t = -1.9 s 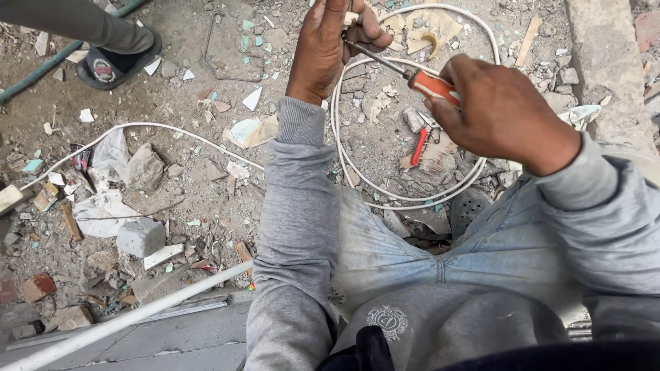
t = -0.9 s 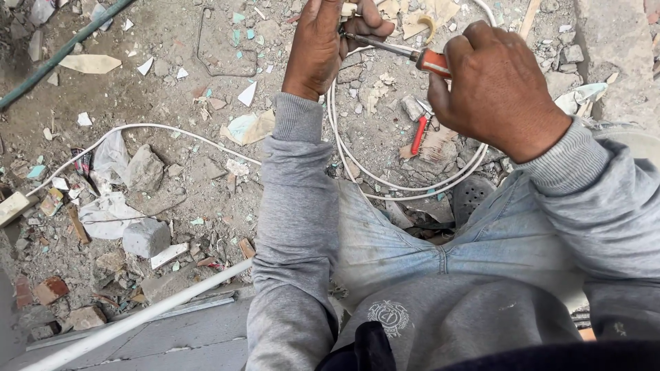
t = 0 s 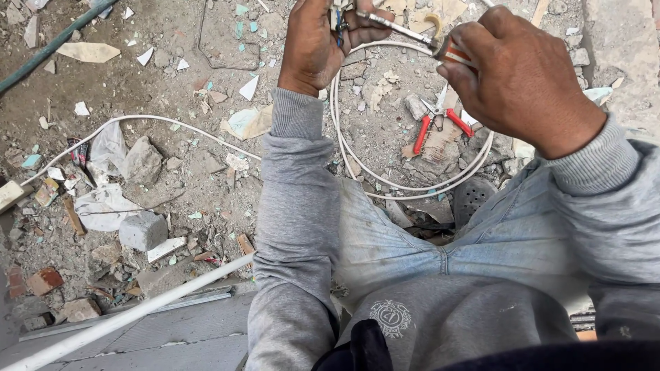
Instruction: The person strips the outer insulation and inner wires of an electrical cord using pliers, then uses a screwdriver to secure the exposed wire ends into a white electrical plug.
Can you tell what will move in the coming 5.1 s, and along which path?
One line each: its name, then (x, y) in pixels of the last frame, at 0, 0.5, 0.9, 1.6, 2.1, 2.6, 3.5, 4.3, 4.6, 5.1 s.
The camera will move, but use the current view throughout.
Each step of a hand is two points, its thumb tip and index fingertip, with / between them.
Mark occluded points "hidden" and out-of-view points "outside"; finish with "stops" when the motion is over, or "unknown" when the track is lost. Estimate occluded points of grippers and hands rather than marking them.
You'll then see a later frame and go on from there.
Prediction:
orange-handled screwdriver: (441, 48) (431, 60) (424, 75) (445, 62) (446, 62) (450, 60) (455, 57) (475, 45) (465, 41) (453, 53)
white electrical plug: (342, 10) (350, 8) (359, 18) (365, 21) (367, 24) (370, 26) (377, 20) (380, 19) (411, 22) (419, 39)
left hand: outside outside outside outside/(387, 3) outside outside outside outside outside outside
right hand: (447, 72)/(461, 47) (436, 81)/(449, 54) (432, 88)/(447, 92) (441, 80)/(465, 58) (442, 82)/(464, 64) (448, 77)/(475, 56) (446, 76)/(473, 48) (476, 54)/(490, 40) (426, 52)/(429, 52) (421, 60)/(429, 55)

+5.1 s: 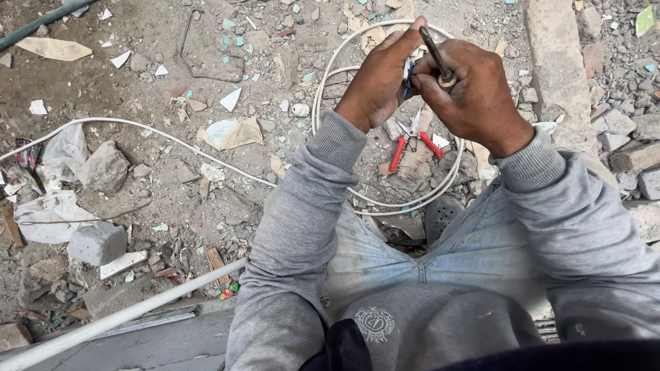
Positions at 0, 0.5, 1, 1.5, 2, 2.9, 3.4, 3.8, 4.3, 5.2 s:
orange-handled screwdriver: (445, 76) (450, 76) (449, 76) (460, 77) outside (589, 173) (440, 68) (449, 72) (436, 116) (435, 92)
white electrical plug: (414, 62) (417, 59) (417, 60) (419, 61) (398, 75) (403, 72) (398, 62) (396, 53) (387, 48) (371, 44)
left hand: (411, 27)/(431, 28) (414, 27)/(433, 35) (413, 30)/(432, 34) (418, 29)/(432, 32) (404, 65)/(406, 67) (387, 46)/(417, 52) (381, 34)/(404, 34) (375, 27)/(401, 26) (355, 18)/(392, 24) (399, 29)/(407, 35)
right hand: (416, 80)/(424, 76) (420, 79)/(426, 77) (419, 80)/(427, 77) (436, 78)/(445, 74) (653, 138)/(658, 144) (573, 127)/(580, 124) (403, 94)/(420, 66) (416, 69)/(417, 77) (411, 81)/(408, 90) (422, 89)/(429, 100)

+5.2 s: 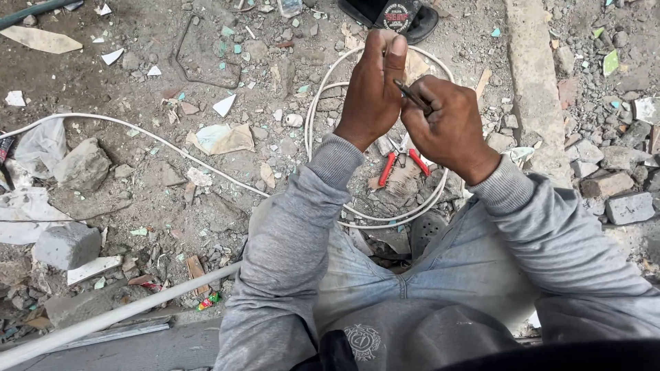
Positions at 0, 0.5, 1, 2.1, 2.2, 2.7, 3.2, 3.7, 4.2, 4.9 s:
orange-handled screwdriver: (423, 105) (484, 93) (433, 90) (413, 97) (414, 97) (425, 96) (431, 101) (434, 98) (437, 90) (434, 91)
white electrical plug: (366, 56) (358, 54) (331, 46) (341, 57) (342, 57) (352, 66) (356, 65) (360, 66) (343, 54) (338, 50)
left hand: (394, 43)/(399, 50) (339, 26)/(369, 33) (315, 24)/(339, 24) (336, 32)/(357, 49) (337, 32)/(357, 51) (348, 40)/(366, 59) (348, 37)/(371, 65) (353, 40)/(373, 66) (338, 36)/(339, 43) (346, 40)/(337, 40)
right hand: (411, 101)/(417, 112) (481, 65)/(475, 45) (443, 121)/(448, 71) (439, 115)/(438, 102) (435, 117)/(438, 102) (446, 117)/(458, 97) (437, 124)/(464, 100) (439, 116)/(463, 98) (434, 111)/(459, 86) (434, 110)/(456, 90)

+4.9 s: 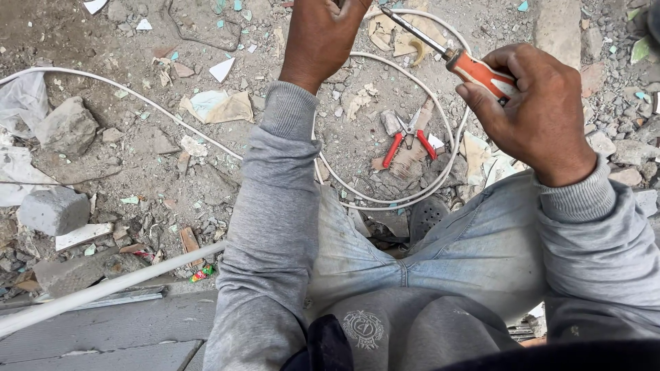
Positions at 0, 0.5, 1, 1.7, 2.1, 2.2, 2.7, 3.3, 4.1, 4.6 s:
orange-handled screwdriver: (464, 65) (462, 67) (455, 78) (454, 83) (455, 82) (454, 83) (448, 86) (452, 87) (456, 86) (458, 85)
white electrical plug: (356, 5) (360, 11) (365, 19) (364, 29) (367, 32) (369, 33) hidden hidden (376, 55) (374, 55)
left hand: outside outside outside/(377, 8) (359, 4)/(373, 26) (361, 9)/(376, 18) (363, 11)/(378, 22) (378, 30)/(381, 53) (373, 33)/(378, 47) (380, 33)/(384, 51) (378, 31)/(378, 47)
right hand: (461, 87)/(490, 66) (462, 88)/(485, 74) (456, 101)/(477, 79) (460, 104)/(476, 85) (460, 104)/(476, 84) (459, 105)/(476, 85) (455, 99)/(458, 105) (461, 104)/(486, 94) (464, 102)/(489, 88) (463, 100)/(486, 81)

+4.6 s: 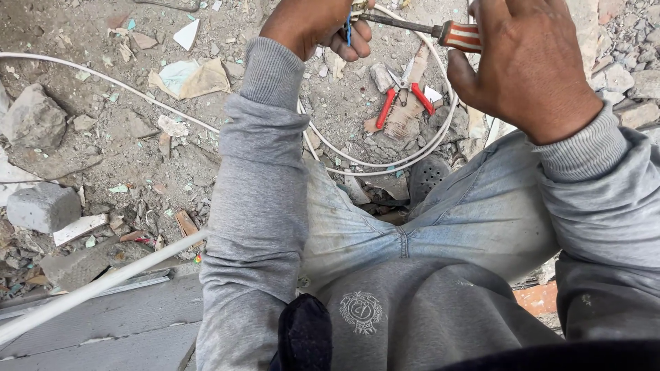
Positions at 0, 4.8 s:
orange-handled screwdriver: (454, 35) (363, 152)
white electrical plug: (357, 8) (234, 7)
right hand: (461, 53)/(487, 27) (308, 52)/(302, 55)

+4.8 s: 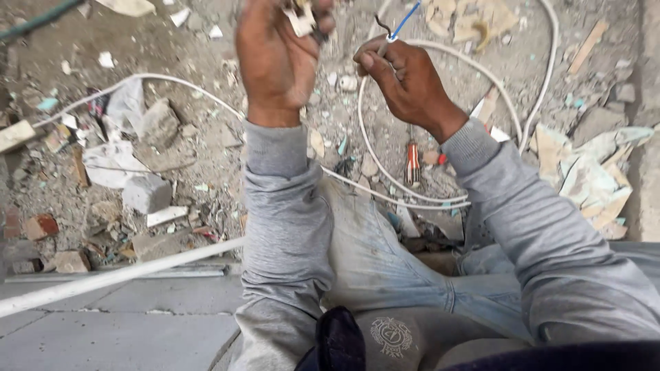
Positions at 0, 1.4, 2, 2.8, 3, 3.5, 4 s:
white electrical plug: (301, 19) (343, 6) (348, 12) (351, 10) (353, 9) (350, 20) (387, 41)
left hand: outside outside outside (354, 39)/outside (361, 31)/outside (360, 42)/outside (389, 62)/(400, 22)
right hand: (364, 62)/(360, 65) (369, 61)/(366, 91) (375, 57)/(366, 92) (374, 56)/(364, 92) (374, 55)/(364, 92) (418, 27)/(433, 9) (422, 29)/(420, 18)

